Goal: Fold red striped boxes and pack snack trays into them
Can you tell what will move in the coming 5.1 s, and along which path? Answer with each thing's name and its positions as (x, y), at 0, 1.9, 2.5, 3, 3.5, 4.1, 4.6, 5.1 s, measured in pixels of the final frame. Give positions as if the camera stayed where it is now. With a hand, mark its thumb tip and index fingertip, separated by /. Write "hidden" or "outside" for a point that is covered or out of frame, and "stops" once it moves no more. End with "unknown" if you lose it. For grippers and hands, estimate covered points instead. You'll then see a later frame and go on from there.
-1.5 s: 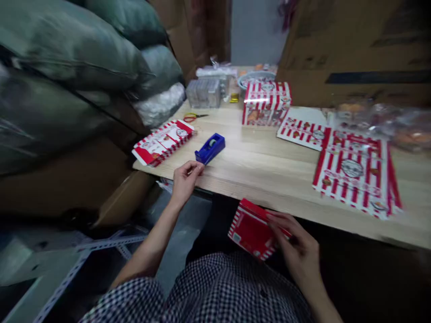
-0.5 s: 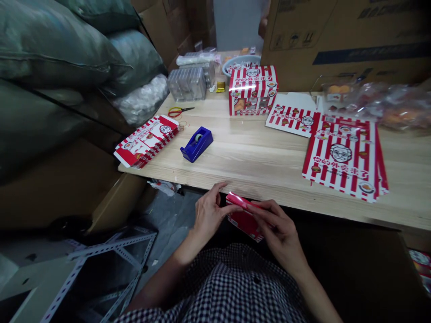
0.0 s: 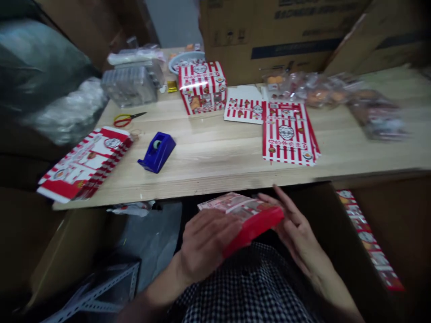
red striped snack box: (84, 162) (84, 162) (88, 156) (206, 208) (232, 219) (241, 210) (235, 209) (229, 212)
left hand: (243, 243)/(249, 230) (206, 181)/(210, 164) (97, 165)/(88, 172) (161, 213)/(163, 192) (235, 227)/(223, 199) (232, 212)/(231, 197) (215, 198)/(218, 187) (214, 199)/(205, 176)

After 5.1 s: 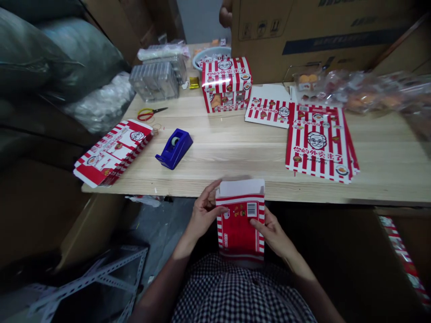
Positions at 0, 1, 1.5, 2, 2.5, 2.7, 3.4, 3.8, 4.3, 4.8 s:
red striped snack box: (241, 222) (239, 225) (237, 235) (239, 237) (239, 236) (240, 239) (240, 245) (242, 240) (243, 245) (243, 255)
left hand: (228, 206)/(219, 180) (220, 202)/(224, 193) (221, 204)/(227, 201) (222, 199)/(219, 192) (224, 202)/(231, 196) (225, 203)/(231, 198) (225, 207)/(233, 206) (232, 203)/(236, 195) (233, 206)/(241, 205) (228, 229)/(241, 220)
right hand: (253, 218)/(250, 204) (259, 203)/(257, 191) (256, 206)/(253, 200) (257, 202)/(260, 195) (255, 204)/(251, 199) (254, 204)/(250, 201) (253, 212)/(246, 209) (254, 204)/(246, 193) (256, 208)/(247, 202) (263, 227)/(251, 218)

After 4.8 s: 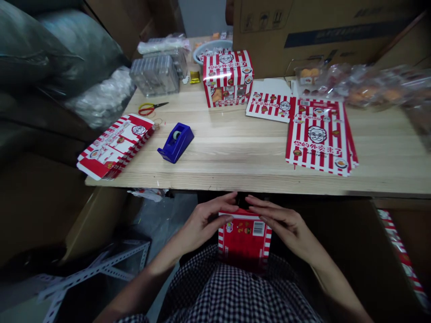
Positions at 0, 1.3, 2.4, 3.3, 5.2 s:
red striped snack box: (244, 239) (243, 231) (247, 221) (238, 200) (232, 161)
left hand: (230, 218)/(242, 209) (232, 210)/(239, 205) (160, 148)/(164, 151) (226, 200)/(207, 175) unknown
right hand: (264, 215)/(251, 207) (264, 218)/(252, 205) (267, 207)/(262, 197) (250, 219)/(241, 209) outside

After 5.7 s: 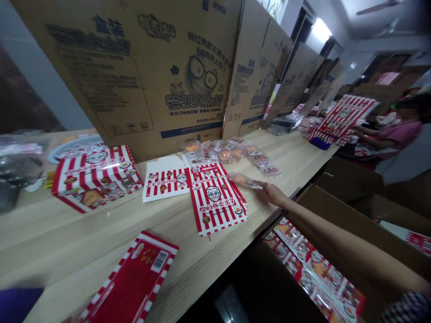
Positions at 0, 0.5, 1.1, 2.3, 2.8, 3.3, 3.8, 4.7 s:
red striped snack box: (133, 283) (133, 283) (133, 283) (158, 305) (159, 304) (159, 304) (161, 304) (161, 298)
clear wrapped snack tray: (246, 182) (202, 285) hidden outside outside outside outside outside

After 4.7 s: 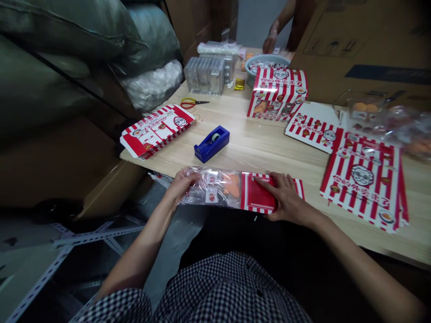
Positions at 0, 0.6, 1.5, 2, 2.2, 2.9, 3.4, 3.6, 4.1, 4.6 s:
red striped snack box: (271, 194) (270, 194) (265, 193) (263, 199) (275, 228) (265, 242) (267, 243) (266, 239) (271, 248) (261, 250)
clear wrapped snack tray: (212, 188) (226, 189) (228, 180) (246, 182) (276, 220) (266, 232) (269, 231) (268, 228) (275, 225) hidden
left hand: (205, 175)/(201, 171) (215, 175)/(211, 167) (224, 176)/(227, 167) (248, 199)/(237, 162) (261, 222)/(250, 177) (257, 223)/(256, 205) (258, 217)/(259, 214) (257, 218)/(259, 215) (263, 214)/(268, 209) (244, 218)/(255, 219)
right hand: (264, 211)/(257, 179) (263, 212)/(256, 179) (254, 209)/(258, 172) (245, 219)/(292, 190) (295, 242)/(320, 213) (284, 234)/(280, 224) (289, 233)/(286, 225) (292, 234)/(285, 226) (295, 232)/(289, 223) (284, 231)/(274, 227)

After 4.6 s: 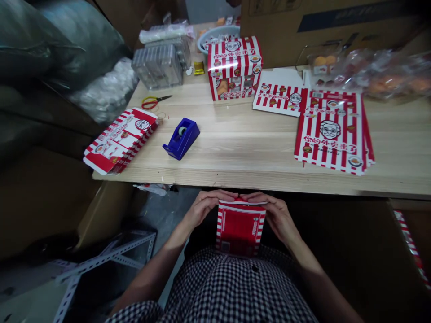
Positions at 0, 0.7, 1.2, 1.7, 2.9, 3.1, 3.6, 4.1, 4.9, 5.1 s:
red striped snack box: (240, 227) (240, 226) (239, 228) (238, 229) (238, 227) (239, 230) (238, 226) (239, 228) (235, 226) (240, 215)
left hand: (222, 203)/(232, 201) (233, 199)/(240, 198) (234, 199)/(242, 195) (230, 204)/(239, 199) (226, 218)/(237, 207) (227, 214)/(233, 201) (170, 148)/(165, 143) (168, 142)/(171, 145) (208, 195)/(213, 195) (233, 209)/(230, 190)
right hand: (260, 204)/(251, 202) (256, 201)/(250, 201) (252, 199)/(246, 195) (250, 203)/(242, 201) (260, 224)/(246, 212) (258, 219)/(247, 210) (254, 211)/(247, 207) (256, 212)/(249, 208) (247, 212)/(242, 213) (256, 214)/(248, 210)

